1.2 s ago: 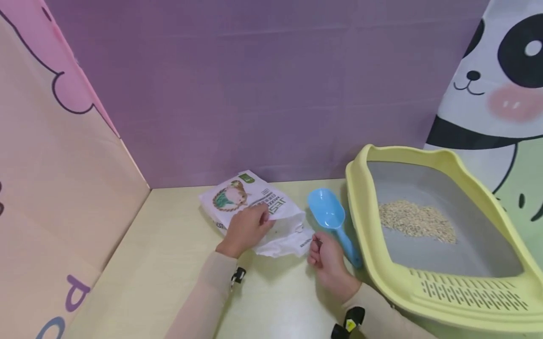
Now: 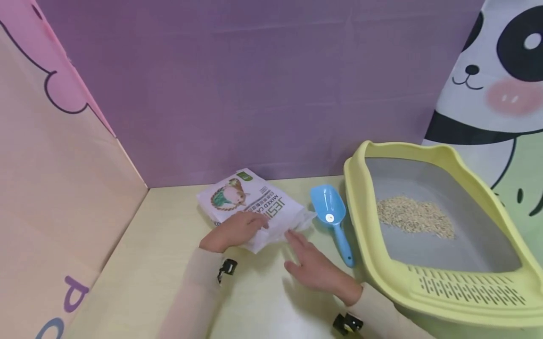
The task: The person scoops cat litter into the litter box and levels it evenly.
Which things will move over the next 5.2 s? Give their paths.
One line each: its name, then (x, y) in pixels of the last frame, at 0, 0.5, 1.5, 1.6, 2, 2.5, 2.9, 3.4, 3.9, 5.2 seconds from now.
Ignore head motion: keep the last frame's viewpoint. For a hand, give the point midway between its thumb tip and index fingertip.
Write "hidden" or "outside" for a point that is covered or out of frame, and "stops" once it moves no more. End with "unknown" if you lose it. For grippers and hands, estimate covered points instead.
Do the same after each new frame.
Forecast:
white cat litter bag: (253, 209) (253, 207) (251, 196) (251, 197) (250, 202) (248, 198) (250, 203) (249, 196) (247, 196) (246, 210)
left hand: (270, 224) (256, 241) (245, 208) (244, 211) (239, 208) (233, 194) (230, 196) (228, 188) (227, 185) (227, 193)
right hand: (287, 245) (287, 237) (297, 203) (295, 204) (287, 212) (283, 214) (282, 209) (271, 209) (269, 214) (266, 212)

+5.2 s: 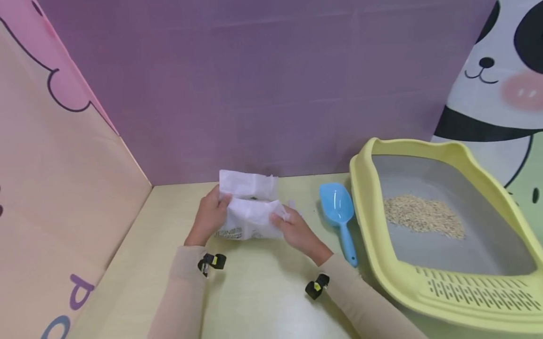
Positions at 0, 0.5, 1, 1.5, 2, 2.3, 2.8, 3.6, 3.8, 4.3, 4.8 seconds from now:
white bag sealing clip: (292, 205) (292, 205) (292, 205) (292, 205) (292, 205) (292, 205) (292, 205) (294, 222) (294, 223) (293, 233) (298, 240)
left hand: (231, 191) (230, 197) (242, 207) (257, 219) (260, 225) (265, 224) (260, 217) (261, 209) (262, 214) (261, 226) (261, 227)
right hand: (270, 211) (274, 212) (272, 212) (277, 220) (286, 215) (289, 209) (299, 211) (301, 218) (299, 222) (301, 223) (303, 216)

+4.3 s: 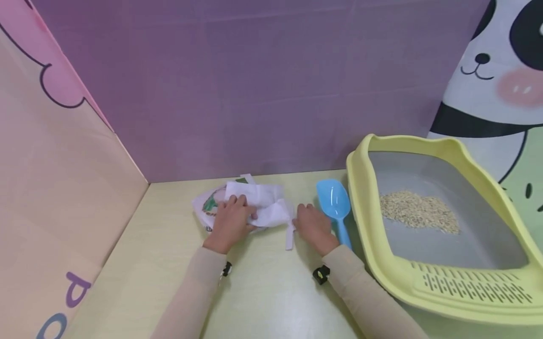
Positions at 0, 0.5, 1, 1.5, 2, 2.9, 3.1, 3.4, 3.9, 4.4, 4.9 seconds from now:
white bag sealing clip: (290, 230) (293, 236) (290, 215) (263, 208) (262, 220) (251, 220) (249, 218) (249, 218) (250, 222) (253, 223) (253, 227)
left hand: (258, 223) (258, 224) (251, 220) (253, 220) (253, 220) (243, 223) (242, 224) (242, 224) (241, 226) (241, 227) (243, 230)
right hand: (298, 220) (300, 213) (302, 202) (280, 215) (278, 224) (270, 220) (271, 217) (271, 215) (272, 217) (274, 218) (278, 224)

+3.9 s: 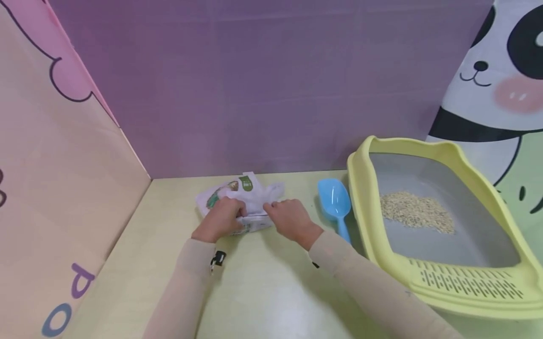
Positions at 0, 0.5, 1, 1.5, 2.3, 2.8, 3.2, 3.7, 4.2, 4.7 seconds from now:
white bag sealing clip: (259, 218) (259, 219) (260, 223) (260, 223) (254, 224) (255, 226) (259, 229) (268, 233) (277, 237) (277, 237)
left hand: (244, 223) (245, 224) (247, 227) (247, 226) (243, 225) (239, 229) (237, 233) (240, 237) (230, 221) unknown
right hand: (275, 214) (276, 215) (280, 221) (280, 221) (265, 223) (267, 224) (271, 228) (268, 231) (282, 214) unknown

